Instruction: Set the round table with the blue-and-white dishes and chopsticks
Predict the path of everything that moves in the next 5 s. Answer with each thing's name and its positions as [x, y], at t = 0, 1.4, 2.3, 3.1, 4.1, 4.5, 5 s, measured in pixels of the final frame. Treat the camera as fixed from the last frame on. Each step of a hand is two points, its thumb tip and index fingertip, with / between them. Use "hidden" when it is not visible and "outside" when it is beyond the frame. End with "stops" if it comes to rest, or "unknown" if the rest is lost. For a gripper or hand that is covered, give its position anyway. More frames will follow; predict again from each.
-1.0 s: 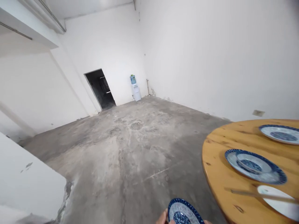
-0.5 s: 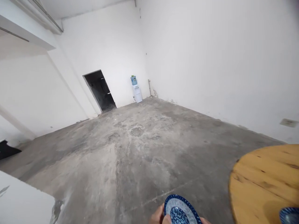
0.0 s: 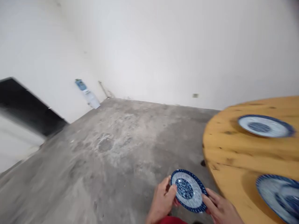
small blue-and-white bowl: [188, 190] [259, 145] [271, 124] [272, 126] [273, 126] [273, 118] [285, 113]
left hand: [177, 184]/[180, 185] [251, 133]/[242, 132] [269, 114]/[267, 118] [274, 114]/[275, 119] unknown
right hand: [198, 196]/[200, 202] [269, 149]/[259, 153] [275, 128]/[276, 127] [275, 128]/[272, 126] [275, 127]/[272, 124] [282, 118]/[278, 125] [237, 137]/[232, 140]

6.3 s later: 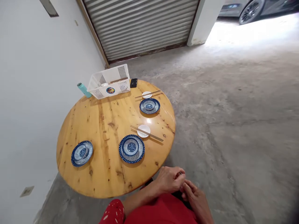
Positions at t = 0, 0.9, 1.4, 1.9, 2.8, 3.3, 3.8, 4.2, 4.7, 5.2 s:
left hand: [182, 174]/[186, 173] [229, 112]/[229, 115] [229, 79]/[229, 81] [197, 68]/[197, 70] [160, 67]/[162, 67] [147, 71]/[147, 72] [141, 74]/[140, 76] [139, 75]/[139, 77] [140, 76]/[140, 78] [141, 77]/[141, 80]
right hand: [182, 181]/[179, 183] [237, 109]/[229, 115] unknown

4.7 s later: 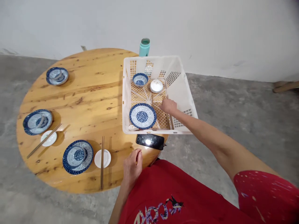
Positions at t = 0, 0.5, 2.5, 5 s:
pair of wooden chopsticks: [167, 107] [158, 106] [168, 87] [235, 90]
left hand: [139, 154]/[141, 152] [139, 154]/[140, 152] [127, 147]/[129, 145] [151, 86]/[151, 91]
right hand: [160, 107]/[163, 105] [152, 106]/[156, 104] [165, 88]/[163, 86] [219, 101]/[211, 105]

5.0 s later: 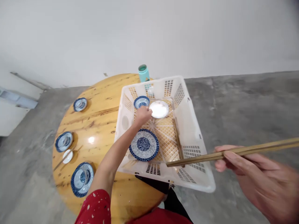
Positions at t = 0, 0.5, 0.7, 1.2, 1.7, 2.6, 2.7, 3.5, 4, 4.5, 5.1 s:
small white saucer: [159, 110] [104, 173] [78, 223] outside outside [29, 190] [31, 184] [38, 138] [47, 116] [63, 107] [78, 117]
pair of wooden chopsticks: [234, 154] [163, 189] outside outside outside [14, 189] [17, 183] [35, 135] [45, 123] [66, 114] [67, 122]
left hand: [149, 111]/[150, 116] [97, 172]/[96, 182] [72, 220]/outside outside unknown
right hand: [225, 154]/[219, 153] [154, 197]/[157, 185] outside/[123, 214] outside outside [6, 195]/[13, 195] [8, 186]/[19, 186] [32, 134]/[37, 135] [42, 121]/[46, 124] [66, 112]/[66, 114] [68, 121]/[66, 120]

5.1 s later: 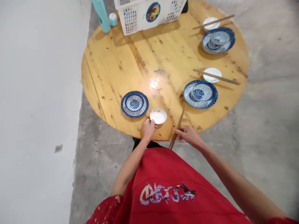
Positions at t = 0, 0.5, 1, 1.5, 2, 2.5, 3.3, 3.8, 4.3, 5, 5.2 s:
small white saucer: [158, 116] [156, 109] stops
pair of wooden chopsticks: [178, 128] [172, 119] [165, 116] [168, 113] [167, 113] [165, 113] [163, 110] [157, 106] [155, 108] stops
left hand: [153, 121]/[153, 124] [154, 114]/[155, 117] [152, 111]/[152, 114] [136, 115]/[138, 119] [131, 114]/[133, 118] [129, 115]/[131, 118] [126, 113]/[128, 115] [127, 114]/[129, 116] [127, 114]/[129, 117] [126, 114]/[129, 118] [125, 117]/[127, 123]
right hand: [174, 131]/[176, 135] [168, 124]/[170, 128] [166, 119]/[166, 123] [168, 117]/[169, 120] [165, 118]/[167, 122] [162, 118]/[165, 122] [161, 116]/[163, 119] [157, 112]/[158, 114] [154, 112]/[155, 112] [154, 110]/[155, 113] [157, 108]/[157, 112]

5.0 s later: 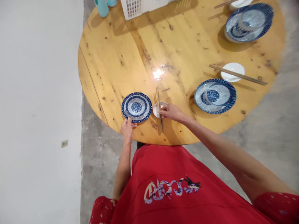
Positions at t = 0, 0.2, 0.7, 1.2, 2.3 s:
left hand: [129, 117]/[132, 121] [128, 122]/[131, 127] [160, 127]/[160, 129] [164, 126]/[162, 129] [159, 123]/[161, 131]
right hand: [159, 113]/[160, 116] [163, 111]/[162, 115] [168, 106]/[167, 107] [170, 110]/[167, 111] [170, 112]/[166, 113]

